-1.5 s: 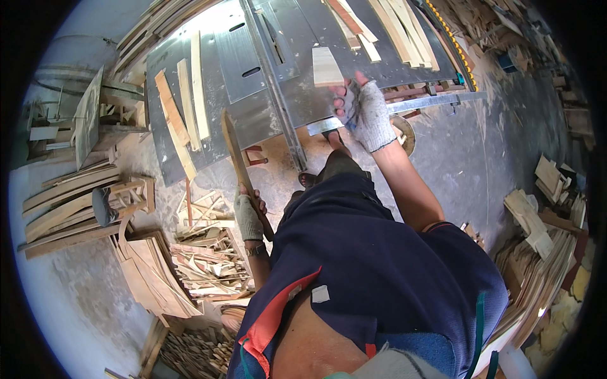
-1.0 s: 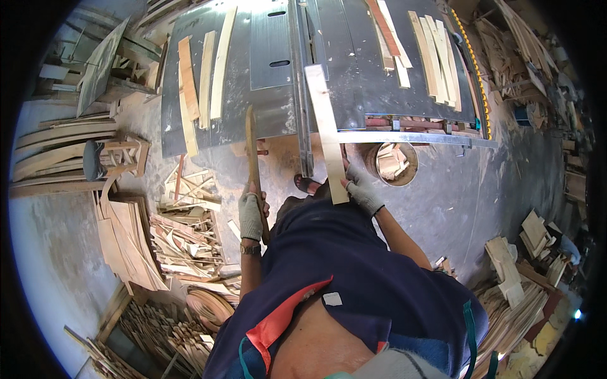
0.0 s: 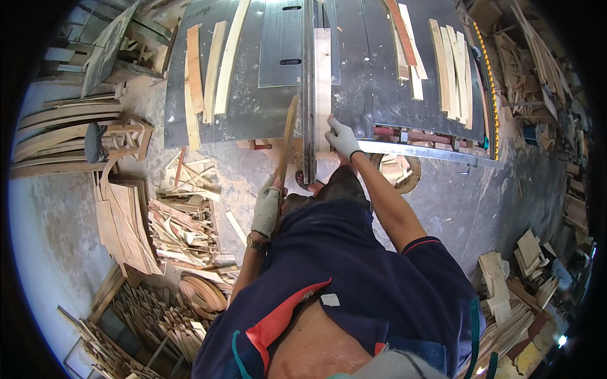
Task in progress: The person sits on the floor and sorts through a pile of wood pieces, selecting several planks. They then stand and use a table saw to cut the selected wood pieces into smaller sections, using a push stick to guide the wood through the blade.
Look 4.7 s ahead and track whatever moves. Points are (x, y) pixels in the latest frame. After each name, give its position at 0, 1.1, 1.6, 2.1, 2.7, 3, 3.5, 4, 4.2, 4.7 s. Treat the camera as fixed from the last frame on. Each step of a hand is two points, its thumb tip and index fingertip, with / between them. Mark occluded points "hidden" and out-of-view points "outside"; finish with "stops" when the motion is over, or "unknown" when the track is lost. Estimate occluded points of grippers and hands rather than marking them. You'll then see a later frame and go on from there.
long wooden push stick: (285, 156) (311, 175) (313, 136) (315, 97) (314, 65) (314, 45) (313, 13) (291, 42) (285, 56) (277, 86)
pale wooden plank: (322, 87) (323, 77) (325, 49) (323, 23) (322, 3) outside outside outside outside (410, 31)
thin wood strip: hidden hidden hidden hidden hidden hidden (325, 6) outside (372, 44) (426, 44)
left hand: (279, 179)/(282, 173) (311, 196)/(311, 190) (314, 157)/(315, 155) (315, 110)/(316, 109) (315, 77)/(315, 77) (314, 53)/(313, 53) (310, 16)/(314, 23) (288, 51)/(291, 59) (283, 67)/(287, 75) (275, 104)/(282, 107)
right hand: (326, 131)/(327, 122) (324, 114)/(322, 104) (364, 110)/(362, 96) (367, 107)/(366, 94) (368, 110)/(369, 98) (370, 109)/(370, 100) outside outside (346, 4)/(358, 1) (414, 38)/(426, 40)

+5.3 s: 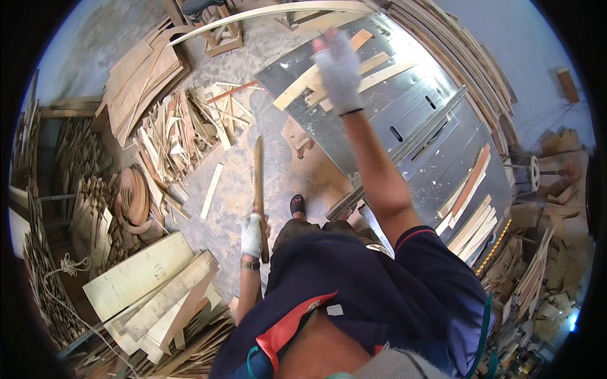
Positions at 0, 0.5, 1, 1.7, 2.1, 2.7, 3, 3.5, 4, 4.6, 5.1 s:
long wooden push stick: (259, 194) (225, 245) (277, 167) (347, 147) (346, 149) (339, 162) (339, 163) (339, 174) (337, 203) (342, 207) (358, 195)
long pale wooden plank: (377, 78) (374, 85) (384, 140) (364, 209) (376, 185) (391, 171) (395, 171) (405, 163) (408, 155) (413, 158) (431, 156)
left hand: (256, 210)/(260, 208) (220, 255)/(229, 257) (271, 182)/(274, 174) (342, 154)/(344, 146) (340, 155)/(342, 152) (333, 168)/(334, 170) (333, 168)/(334, 167) (328, 183)/(328, 178) (322, 211)/(320, 215) (324, 224)/(326, 218) (347, 207)/(345, 208)
right hand: (332, 48)/(337, 39) (334, 100)/(357, 101) (369, 182)/(363, 180) (316, 250)/(329, 246) (332, 221)/(351, 216) (353, 203)/(369, 199) (347, 208)/(363, 196) (350, 210)/(364, 194) (365, 196)/(376, 186) (367, 194)/(375, 182) (389, 218)/(401, 204)

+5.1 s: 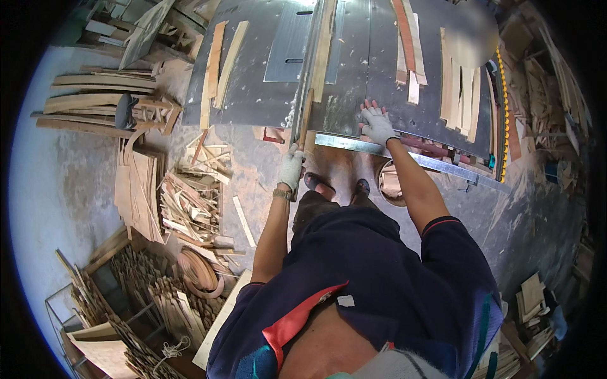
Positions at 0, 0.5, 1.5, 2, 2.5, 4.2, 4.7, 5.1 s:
long wooden push stick: (303, 133) (309, 95) (317, 71) (323, 57) (323, 36) (246, 126) (232, 218) (247, 251)
long pale wooden plank: (322, 47) (320, 28) (325, 14) (330, 5) outside (421, 51) stops
thin wood strip: hidden hidden hidden hidden hidden (440, 54) (121, 147) hidden
left hand: (301, 150)/(304, 152) (308, 115)/(309, 113) (316, 82)/(318, 81) (319, 67)/(318, 68) (321, 42)/(320, 45) (247, 147)/(247, 136) (241, 229)/(247, 227) (254, 260)/(256, 257)
right hand: (362, 126)/(363, 106) (364, 126)/(364, 105) (367, 133)/(368, 111) (368, 136)/(369, 115) (364, 13)/(367, 8) (444, 43)/(441, 39) (209, 88)/(218, 75) (228, 98)/(243, 81)

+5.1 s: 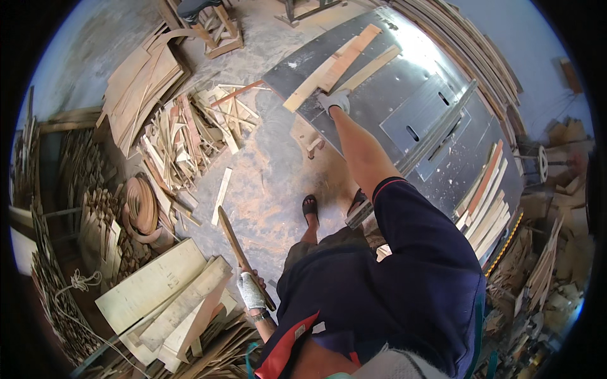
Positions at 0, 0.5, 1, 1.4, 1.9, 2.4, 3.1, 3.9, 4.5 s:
long wooden push stick: (240, 256) (266, 187) (333, 159) (342, 177) (329, 189) (332, 184) (323, 183) (342, 195) (353, 214)
short pale wooden plank: (363, 73) (373, 147) (408, 215) (387, 201) (386, 185) (395, 202) (386, 194) (401, 169) (411, 158)
left hand: (244, 270)/(246, 266) (262, 202)/(264, 205) (325, 169)/(332, 159) (334, 185)/(336, 176) (324, 196)/(325, 189) (328, 190)/(329, 188) (319, 193)/(319, 189) (329, 203)/(329, 206) (338, 223)/(336, 228)
right hand: (323, 96)/(348, 94) (387, 182)/(366, 182) (391, 261)/(380, 253) (360, 237)/(373, 229) (356, 219)/(367, 211) (381, 229)/(380, 210) (358, 224)/(373, 215) (378, 193)/(389, 188) (389, 181)/(399, 174)

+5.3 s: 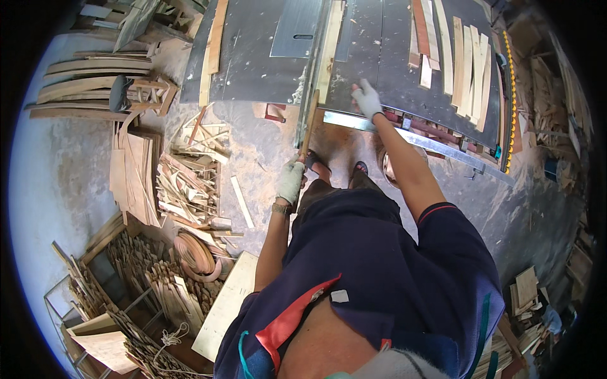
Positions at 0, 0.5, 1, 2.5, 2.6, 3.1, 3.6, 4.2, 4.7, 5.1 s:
long wooden push stick: (306, 139) (310, 115) (311, 102) (319, 65) (320, 62) (320, 53) (322, 45) (325, 29) (328, 7) outside
short pale wooden plank: (330, 50) (332, 34) (330, 25) (331, 7) (331, 5) (332, 1) outside outside outside outside
left hand: (302, 158)/(305, 162) (305, 129)/(307, 136) (308, 112)/(310, 120) (318, 75)/(320, 73) (317, 72)/(321, 73) (320, 62)/(324, 66) (322, 52)/(325, 54) (327, 33)/(329, 35) (327, 8)/(330, 11) outside/(326, 4)
right hand: (355, 90)/(359, 78) (384, 91)/(389, 79) (385, 91)/(389, 80) (390, 96)/(394, 84) (390, 96)/(394, 84) (391, 96)/(394, 84) (391, 96)/(395, 86) (390, 95)/(395, 88) (390, 66)/(393, 63) outside

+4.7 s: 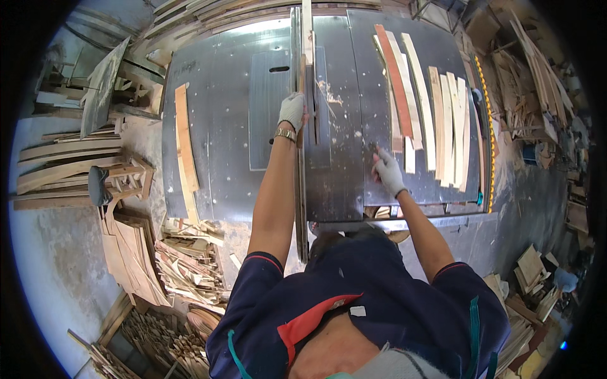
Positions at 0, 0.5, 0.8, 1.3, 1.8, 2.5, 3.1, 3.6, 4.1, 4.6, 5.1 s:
long wooden push stick: (302, 91) (300, 80) (272, 116) (252, 175) (246, 256) (270, 314) (229, 243) (271, 233) (271, 238) (277, 240) (279, 236)
short pale wooden plank: (307, 28) (313, 17) (326, 33) (415, 87) (415, 103) stops
orange-brown wooden plank: (184, 138) (184, 138) (184, 138) (184, 138) (184, 138) (191, 134) (302, 172) (343, 211) (318, 196) (313, 190) (313, 175)
thin wood strip: hidden hidden (342, 90) (427, 149) (213, 147) hidden hidden hidden hidden hidden hidden
left hand: (301, 93)/(304, 95) (295, 84)/(300, 91) (268, 132)/(274, 138) (249, 194)/(256, 196) (246, 266)/(253, 260) (274, 321)/(277, 315) (231, 257)/(239, 253) (268, 248)/(273, 240) (267, 253)/(270, 242) (274, 256)/(275, 245) (274, 251)/(277, 242)
right hand: (374, 154)/(375, 145) (307, 34)/(308, 28) (319, 48)/(331, 40) (411, 103)/(424, 96) (255, 44)/(248, 49) (200, 167)/(201, 161) (337, 223)/(318, 217) (354, 250)/(354, 247) (324, 243)/(328, 225) (318, 238)/(323, 218) (318, 222)/(324, 203)

